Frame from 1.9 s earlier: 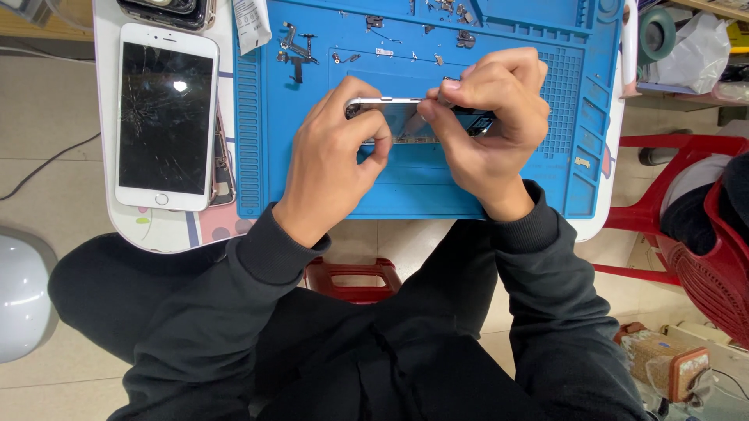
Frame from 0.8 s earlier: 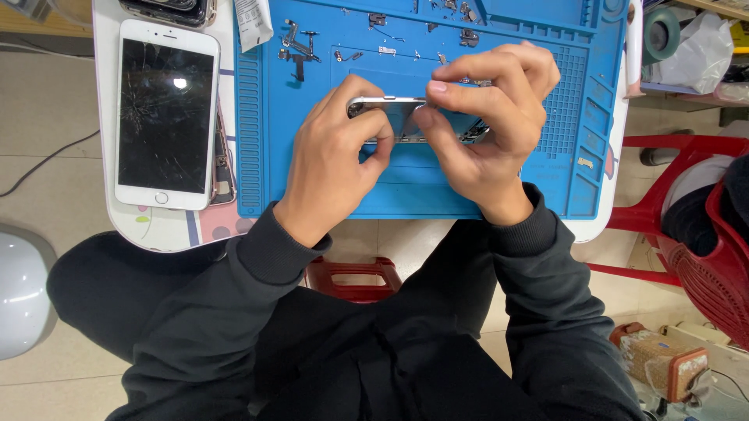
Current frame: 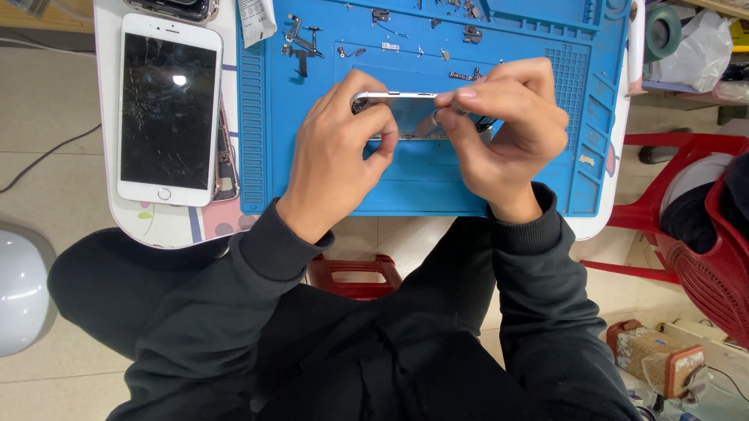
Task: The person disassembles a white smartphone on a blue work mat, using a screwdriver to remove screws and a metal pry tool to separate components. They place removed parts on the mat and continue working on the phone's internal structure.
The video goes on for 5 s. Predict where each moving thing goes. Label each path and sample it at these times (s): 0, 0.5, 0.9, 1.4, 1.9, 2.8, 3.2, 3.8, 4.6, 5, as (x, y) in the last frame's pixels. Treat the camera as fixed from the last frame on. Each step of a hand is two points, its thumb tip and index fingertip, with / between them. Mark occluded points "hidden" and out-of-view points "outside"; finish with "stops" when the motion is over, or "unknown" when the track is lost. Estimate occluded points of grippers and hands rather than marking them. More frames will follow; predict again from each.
silver phone back housing: (421, 116) (430, 106) (439, 113) (427, 113) (425, 110) (426, 110) (426, 111) (425, 111) stops
gray precision screwdriver: (445, 111) (593, 58) (530, 111) (447, 112) (449, 107) (445, 108) (446, 109) (443, 111) (439, 108) (438, 104)
left hand: (383, 132)/(381, 145) (389, 133)/(399, 122) (381, 129)/(398, 106) (379, 121)/(411, 78) stops
right hand: (443, 100)/(458, 98) (656, 46)/(684, 24) (568, 98)/(594, 68) (457, 91)/(469, 81) (453, 90)/(465, 83) (450, 89)/(462, 82) (451, 91)/(461, 84) (446, 94)/(457, 93) (447, 100)/(450, 85) (452, 91)/(451, 71)

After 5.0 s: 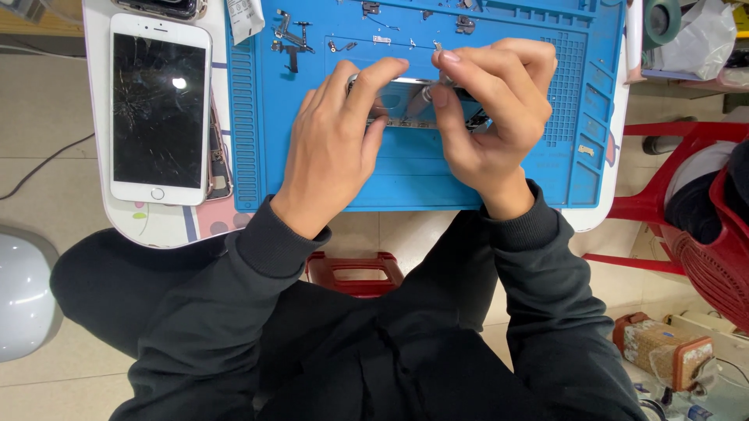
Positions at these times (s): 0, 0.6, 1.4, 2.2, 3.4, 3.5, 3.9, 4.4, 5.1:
silver phone back housing: (413, 103) (413, 101) (417, 102) (428, 100) (431, 136) (433, 137) (448, 145) (454, 141) (449, 150)
gray precision screwdriver: (428, 95) (425, 94) (431, 94) (459, 169) (455, 190) (455, 189) (456, 196) (461, 194) (464, 199)
left hand: (371, 121)/(399, 70) (372, 121)/(398, 74) (373, 120)/(399, 72) (392, 109)/(399, 70) (440, 184)/(438, 158) (439, 178)/(440, 162) (426, 173)/(453, 186) (425, 159)/(461, 182) (478, 175)/(484, 159)
right hand: (442, 81)/(441, 61) (432, 70)/(431, 63) (432, 71)/(448, 70) (433, 146)/(439, 131) (452, 159)/(431, 167) (453, 157)/(431, 167) (447, 169)/(440, 174) (457, 163)/(449, 177) (449, 175)/(445, 187)

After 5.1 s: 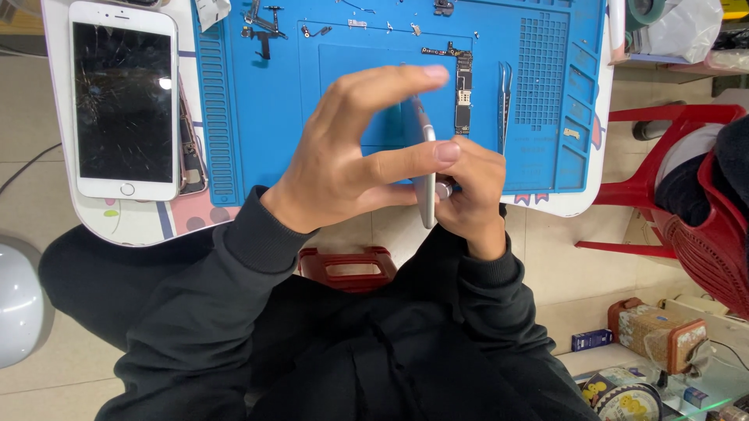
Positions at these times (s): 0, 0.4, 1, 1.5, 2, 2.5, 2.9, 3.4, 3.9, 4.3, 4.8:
silver phone back housing: (423, 138) (436, 139) (436, 131) (434, 128) (432, 130) (433, 132) (424, 134) (340, 66) (333, 93) (328, 118) (383, 117)
gray precision screwdriver: (444, 188) hidden hidden hidden hidden hidden (450, 189) (474, 174) (485, 161) (462, 145) (458, 143)
left hand: (456, 163)/(454, 145) (469, 171)/(470, 150) (465, 164)/(467, 133) (466, 168)/(462, 124) (465, 169)/(462, 132) (466, 172)/(466, 143) (446, 160)/(451, 125) (327, 93)/outside (314, 108)/(304, 103) (332, 112)/(315, 81) (376, 116)/(375, 112)
right hand: (427, 165)/(425, 177) (444, 155)/(459, 185) (443, 149)/(437, 178) (427, 148)/(418, 166) (437, 149)/(429, 176) (444, 156)/(451, 187) (421, 160)/(425, 167) (468, 178)/(458, 154) (469, 175)/(471, 147) (461, 134)/(475, 112) (482, 129)/(491, 118)

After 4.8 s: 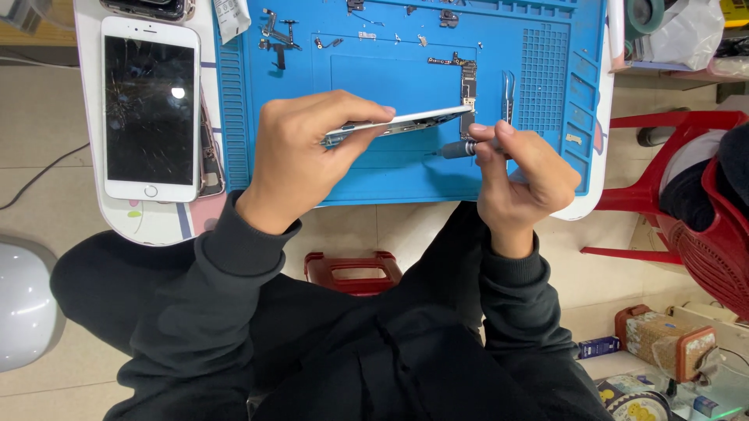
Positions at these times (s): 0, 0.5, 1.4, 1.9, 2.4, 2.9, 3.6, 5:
gray precision screwdriver: (466, 149) (452, 131) (440, 134) (436, 146) (428, 141) (432, 136) (428, 133) (423, 133)
left hand: (388, 123)/(388, 119) (386, 116)/(385, 123) (387, 124)/(389, 130) (390, 130)/(389, 141) (389, 126)/(387, 138) stops
right hand: (489, 136)/(498, 125) (470, 126)/(487, 116) (453, 136)/(462, 131) (441, 149)/(452, 154) (433, 145)/(441, 147) (450, 144)/(446, 136) (434, 131)/(437, 129) (433, 138)/(429, 136)

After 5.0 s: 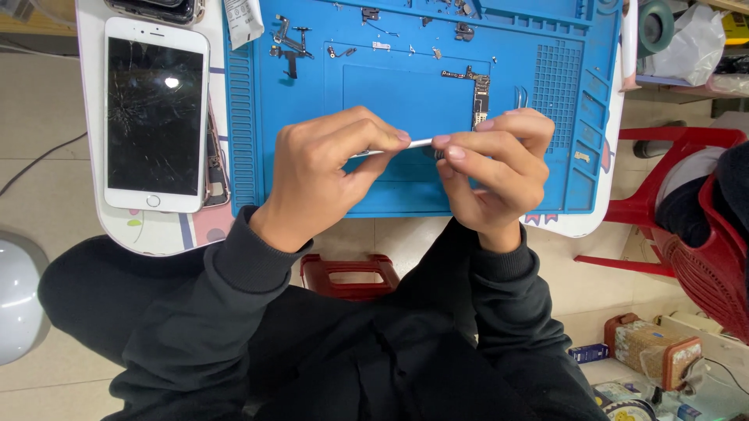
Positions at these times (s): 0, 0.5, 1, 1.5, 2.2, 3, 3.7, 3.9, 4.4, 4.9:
silver phone back housing: (415, 144) (416, 143) (395, 123) (430, 142) (465, 145) (466, 143) (461, 146) (462, 147) (456, 147) (452, 147)
gray precision screwdriver: (439, 152) (441, 153) (482, 135) (455, 140) (480, 119) (483, 114) (484, 115) (484, 117) (482, 119) (474, 127)
left hand: (402, 140)/(398, 151) (400, 139)/(400, 151) (338, 140)/(350, 103) (390, 187)/(425, 185) (465, 169)/(499, 192) (458, 159)/(498, 188) (449, 170)/(490, 202) (449, 175)/(490, 206) (442, 172)/(477, 204) (423, 169)/(462, 206)
right hand: (449, 158)/(446, 155) (443, 150)/(446, 155) (505, 134)/(520, 121) (479, 126)/(480, 105) (480, 114)/(478, 95) (469, 120)/(481, 93) (485, 118)/(483, 96) stops

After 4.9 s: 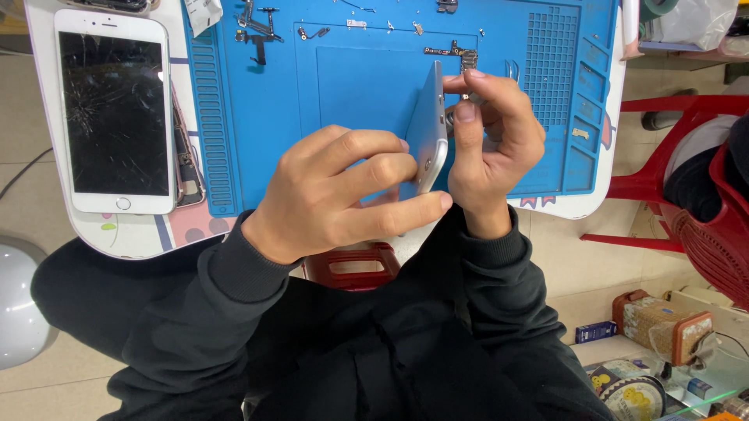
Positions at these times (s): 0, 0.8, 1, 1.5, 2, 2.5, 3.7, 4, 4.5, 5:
silver phone back housing: (428, 133) (440, 129) (445, 125) (446, 123) (446, 124) (446, 121) (450, 120) (449, 118) (448, 116) (368, 76)
gray precision screwdriver: (456, 110) (467, 95) (471, 94) (472, 93) (472, 94) (472, 93) hidden hidden hidden (449, 120)
left hand: (400, 159)/(442, 197) (409, 154)/(475, 190) (434, 151)/(484, 182) (432, 145)/(483, 176) (438, 149)/(484, 177) (443, 146)/(486, 168) (449, 143)/(492, 168) (441, 133)/(492, 163) (441, 134)/(487, 161) (324, 101)/(326, 84)

